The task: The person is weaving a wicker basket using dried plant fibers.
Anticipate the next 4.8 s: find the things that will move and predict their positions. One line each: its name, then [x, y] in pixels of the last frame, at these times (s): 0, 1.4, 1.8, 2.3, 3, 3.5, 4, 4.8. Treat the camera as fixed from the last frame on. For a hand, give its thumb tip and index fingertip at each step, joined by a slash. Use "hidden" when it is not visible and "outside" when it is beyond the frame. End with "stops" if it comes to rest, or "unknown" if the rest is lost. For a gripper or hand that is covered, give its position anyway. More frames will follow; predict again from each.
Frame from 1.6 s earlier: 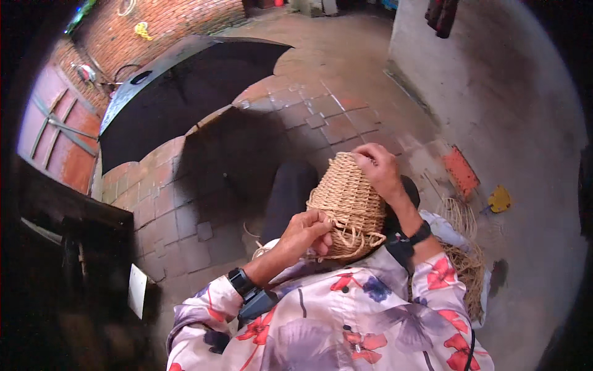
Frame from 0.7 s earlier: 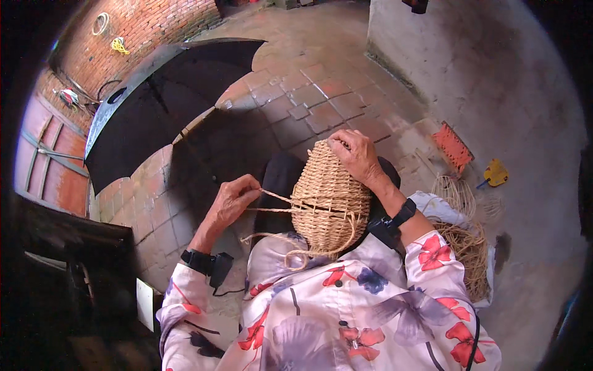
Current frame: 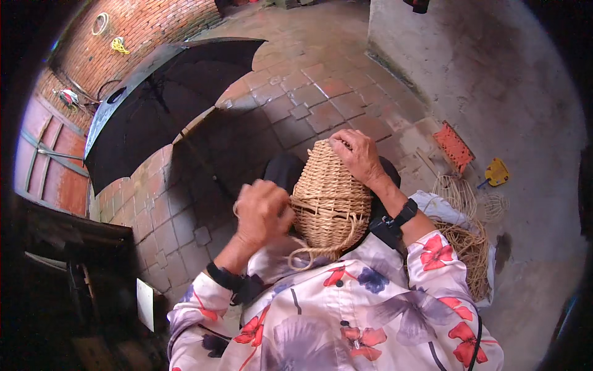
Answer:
twisted plant fiber strand: [306, 253] [317, 265] [320, 266] [240, 217] [267, 212] [255, 211] [211, 230] [220, 218]
left hand: [283, 207]/[283, 203] [292, 211]/[299, 205] [287, 206]/[288, 200] [178, 207]/[180, 196] [260, 208]/[253, 217] [239, 200]/[242, 198] [135, 242]/[136, 241] [293, 207]/[293, 211]
right hand: [334, 142]/[336, 142] [335, 143]/[337, 142] [334, 143]/[336, 143] [335, 143]/[340, 143] [319, 145]/[328, 147] [320, 144]/[326, 145] [320, 146]/[331, 142] [324, 140]/[333, 138]

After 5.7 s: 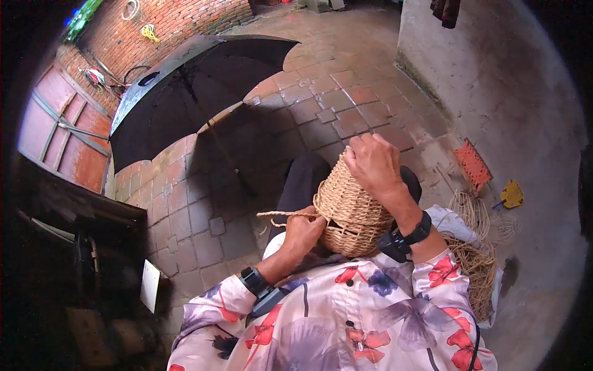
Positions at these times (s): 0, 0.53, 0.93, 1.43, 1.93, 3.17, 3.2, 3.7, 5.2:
twisted plant fiber strand: [283, 213] [290, 244] [292, 233] [294, 200] [321, 267] [313, 257] [313, 257] [289, 200] [291, 200]
left hand: [320, 216]/[319, 218] [329, 215]/[317, 216] [318, 221]/[316, 224] [277, 197]/[279, 200] [317, 206]/[314, 207] [309, 203]/[312, 201] [309, 204]/[312, 201] [334, 218]/[329, 213] [275, 191]/[271, 190]
right hand: [349, 151]/[356, 150] [348, 149]/[360, 147] [351, 151]/[360, 150] [364, 148]/[370, 149] [363, 149]/[368, 151] [360, 151]/[365, 152] stops

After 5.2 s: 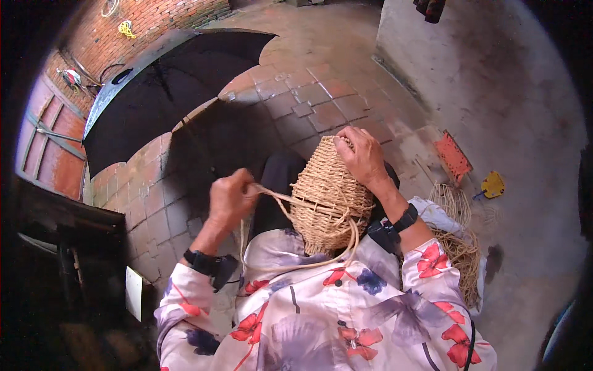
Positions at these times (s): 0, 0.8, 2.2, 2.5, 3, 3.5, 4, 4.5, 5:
twisted plant fiber strand: [269, 193] [286, 202] [264, 204] [270, 201] [228, 195] [214, 198] [274, 220] [272, 225] [265, 226]
left hand: [252, 184]/[248, 183] [270, 201]/[267, 204] [250, 195]/[250, 199] [257, 197]/[273, 196] [181, 192]/[191, 184] [209, 231]/[220, 233] [284, 199]/[291, 201] [294, 197]/[290, 201] [300, 202]/[293, 202]
right hand: [339, 141]/[342, 139] [338, 141]/[340, 141] [323, 141]/[331, 140] [321, 141]/[330, 140] [329, 137]/[337, 137] stops

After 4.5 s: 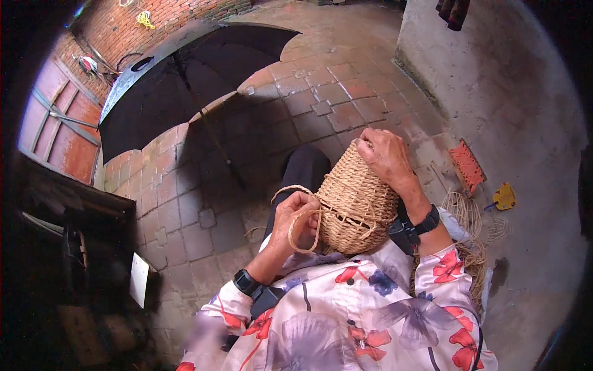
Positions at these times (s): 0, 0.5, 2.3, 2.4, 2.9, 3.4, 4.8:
twisted plant fiber strand: [295, 227] [287, 227] [299, 179] [297, 183] [299, 194] [300, 197] [309, 214]
left hand: [318, 201]/[314, 204] [323, 206]/[316, 205] [308, 193]/[309, 194] [309, 193]/[311, 197] [319, 205]/[319, 206] [322, 205]/[315, 206] [337, 206]/[331, 214]

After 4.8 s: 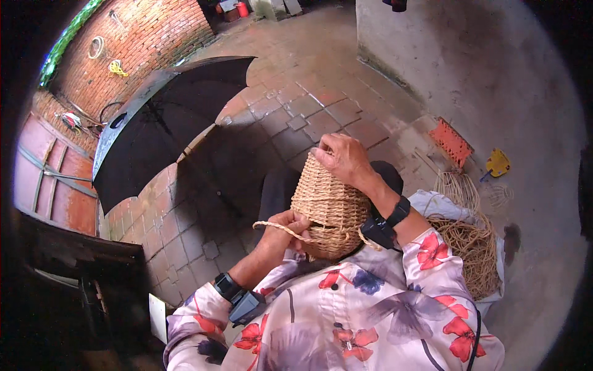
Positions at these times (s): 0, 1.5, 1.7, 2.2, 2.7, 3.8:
twisted plant fiber strand: [283, 228] [297, 272] [297, 269] [263, 209] [232, 218] [257, 231]
left hand: [307, 216]/[304, 224] [284, 220]/[283, 217] [285, 220]/[282, 218] [258, 215]/[258, 199] [196, 217]/[194, 217] [250, 219]/[247, 207]

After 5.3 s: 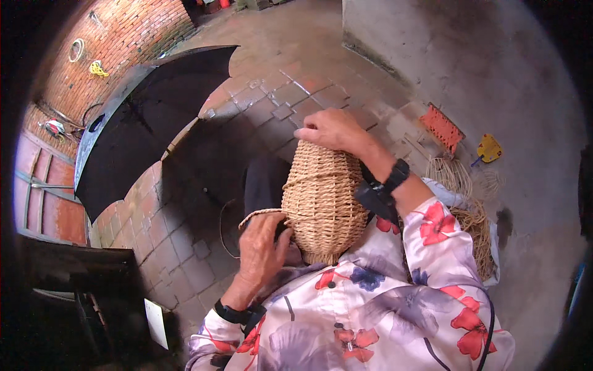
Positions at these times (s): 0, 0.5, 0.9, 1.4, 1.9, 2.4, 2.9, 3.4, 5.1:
woven wicker basket: [323, 199] [336, 204] [340, 206] [342, 201] [326, 189] [335, 222] [350, 202] [340, 194] [346, 198]
left hand: [286, 229]/[283, 218] [287, 240]/[283, 236] [290, 253]/[281, 233] [287, 233]/[283, 212] [262, 215]/[264, 198] [248, 217]/[252, 206] [284, 217]/[287, 202] [312, 255]/[297, 235] [310, 245]/[299, 215]
right hand: [299, 137]/[313, 135] [375, 157]/[374, 154] [400, 172]/[400, 168] [389, 218]/[394, 210] [399, 176]/[399, 175] [413, 158]/[399, 152] [422, 177]/[399, 165] [399, 141]/[372, 142] [398, 153]/[378, 150]

